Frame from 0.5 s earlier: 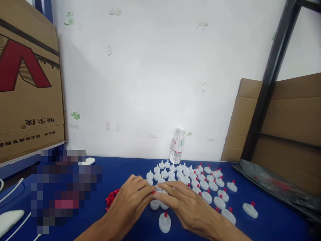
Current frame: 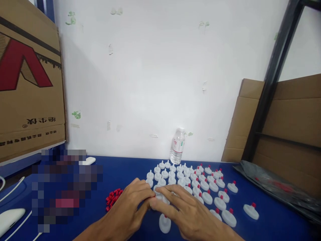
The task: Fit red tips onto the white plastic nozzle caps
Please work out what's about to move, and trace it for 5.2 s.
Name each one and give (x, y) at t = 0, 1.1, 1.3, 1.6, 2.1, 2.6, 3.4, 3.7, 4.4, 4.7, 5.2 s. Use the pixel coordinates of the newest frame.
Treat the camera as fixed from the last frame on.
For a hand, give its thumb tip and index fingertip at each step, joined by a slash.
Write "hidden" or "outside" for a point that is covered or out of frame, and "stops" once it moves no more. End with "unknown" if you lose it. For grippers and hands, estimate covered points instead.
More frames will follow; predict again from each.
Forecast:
white plastic nozzle cap: (160, 197) (208, 170) (207, 172) (207, 172) hidden hidden hidden hidden hidden hidden hidden
small red tip: (152, 199) (205, 163) hidden hidden hidden hidden hidden hidden hidden hidden hidden
white plastic nozzle cap: hidden hidden hidden hidden hidden (186, 172) (165, 198) (165, 201) hidden hidden hidden
left hand: (153, 197)/(155, 208) (128, 200)/(126, 199) (130, 197)/(124, 202) (136, 189)/(130, 194) (143, 188)/(141, 193) (146, 186)/(153, 187) (156, 196)/(165, 194) (156, 197)/(155, 211) (137, 185)/(135, 191) (130, 183)/(128, 192) (122, 200)/(120, 204)
right hand: (173, 204)/(151, 202) (208, 164)/(204, 162) (206, 168)/(204, 167) (204, 169)/(205, 168) (193, 164)/(191, 170) (184, 173)/(181, 170) (168, 208)/(163, 192) (166, 210)/(165, 200) (194, 158)/(190, 157) (191, 165)/(189, 165) (190, 167)/(187, 167)

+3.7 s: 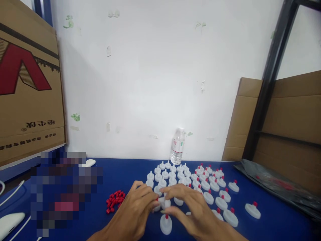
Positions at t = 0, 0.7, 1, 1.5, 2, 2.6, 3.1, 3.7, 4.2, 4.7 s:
white plastic nozzle cap: hidden hidden hidden hidden (188, 171) (168, 191) (166, 192) (165, 194) (162, 200) (181, 173)
small red tip: hidden hidden hidden hidden (134, 195) (152, 187) (156, 192) (157, 193) (157, 198) (179, 164)
left hand: (156, 198)/(156, 211) (137, 186)/(135, 192) (130, 184)/(128, 193) (123, 202)/(121, 205) (131, 196)/(131, 198) (150, 187)/(156, 189) (159, 194)/(163, 193) (155, 195)/(161, 193) (152, 200)/(155, 215) (136, 171)/(139, 169)
right hand: (166, 210)/(165, 201) (194, 158)/(190, 156) (191, 165)/(189, 165) (190, 166)/(187, 166) (188, 167)/(187, 175) (171, 198)/(159, 186) (169, 200)/(160, 186) (170, 204)/(159, 190) (171, 210)/(159, 207) (185, 175)/(176, 172)

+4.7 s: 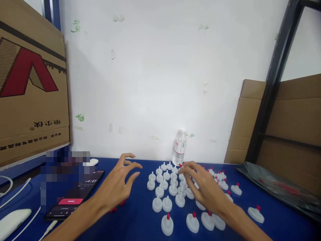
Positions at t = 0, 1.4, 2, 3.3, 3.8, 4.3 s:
white plastic nozzle cap: hidden hidden (187, 165) (164, 197) hidden hidden
small red tip: hidden hidden (142, 187) (157, 195) (186, 159) (185, 161)
left hand: (138, 171)/(141, 169) (127, 200)/(127, 198) (140, 188)/(140, 190) (158, 196)/(155, 208) (134, 228)/(123, 231) (130, 219)/(123, 237)
right hand: (187, 176)/(178, 174) (188, 167)/(185, 166) (186, 166)/(183, 162) (176, 203)/(158, 205) (188, 167)/(183, 160) (185, 167)/(182, 162)

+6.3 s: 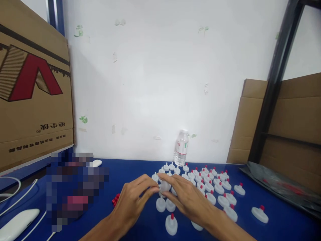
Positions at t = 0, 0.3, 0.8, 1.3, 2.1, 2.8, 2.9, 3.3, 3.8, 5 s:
white plastic nozzle cap: (165, 186) (165, 186) (165, 191) (164, 191) (185, 167) (184, 170) (184, 170) hidden hidden (187, 170)
small red tip: (153, 186) (157, 188) hidden hidden hidden hidden (185, 164) stops
white plastic nozzle cap: hidden hidden hidden hidden hidden hidden hidden hidden (185, 169) (167, 190)
left hand: (156, 186)/(159, 192) (158, 189)/(161, 187) (159, 187)/(161, 188) (157, 190)/(159, 205) (144, 204)/(140, 209) (145, 199)/(141, 205) (143, 198)/(139, 206) (145, 195)/(139, 203) (147, 187)/(145, 192) (157, 191)/(169, 186)
right hand: (164, 193)/(158, 175) (165, 194)/(158, 175) (165, 200)/(158, 183) (170, 200)/(163, 184) (185, 162)/(180, 160) (184, 168)/(179, 168) (184, 168)/(179, 169) (184, 168)/(183, 174) (186, 164)/(186, 170) (164, 197)/(163, 187)

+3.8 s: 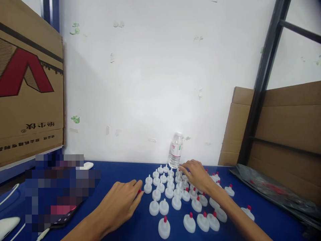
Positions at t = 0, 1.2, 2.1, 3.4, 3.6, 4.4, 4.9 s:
white plastic nozzle cap: (179, 172) (160, 193) (157, 198) (179, 177) (179, 174) hidden hidden
small red tip: (139, 191) hidden (153, 199) (181, 172) (180, 170) hidden hidden
white plastic nozzle cap: hidden hidden hidden hidden hidden (173, 174) (168, 179)
left hand: (141, 190)/(139, 196) (150, 195)/(163, 189) (153, 203)/(153, 214) (125, 182)/(125, 191) (124, 187)/(121, 194) (128, 187)/(126, 195) (133, 199)/(136, 196)
right hand: (180, 167)/(180, 173) (157, 200)/(156, 190) (155, 211)/(158, 202) (178, 173)/(178, 175) (177, 170)/(177, 170) (170, 179)/(170, 173) (169, 183)/(164, 178)

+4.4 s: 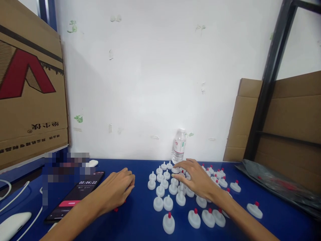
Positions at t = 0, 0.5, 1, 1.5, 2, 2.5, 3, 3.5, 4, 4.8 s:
white plastic nozzle cap: (176, 170) (172, 175) (166, 181) (161, 190) (160, 190) (160, 196) (175, 168) (175, 172) hidden hidden
small red tip: hidden (142, 195) (149, 191) (157, 185) (153, 187) (154, 195) (174, 163) hidden hidden hidden
white plastic nozzle cap: hidden hidden hidden hidden hidden hidden hidden hidden (176, 179) (168, 181)
left hand: (132, 184)/(130, 191) (137, 195)/(140, 192) (145, 196)/(147, 199) (152, 189)/(161, 186) (154, 189)/(158, 188) (154, 191)/(151, 209) (147, 184)/(151, 190) (145, 185)/(147, 193) (126, 191)/(124, 195) (149, 188)/(154, 185)
right hand: (174, 176)/(173, 170) (172, 180)/(167, 174) (169, 187)/(163, 177) (164, 199)/(158, 190) (165, 197)/(161, 191) (170, 198)/(158, 204) (180, 170)/(172, 167) (178, 172)/(172, 171) (175, 177)/(176, 186) (169, 187)/(161, 173)

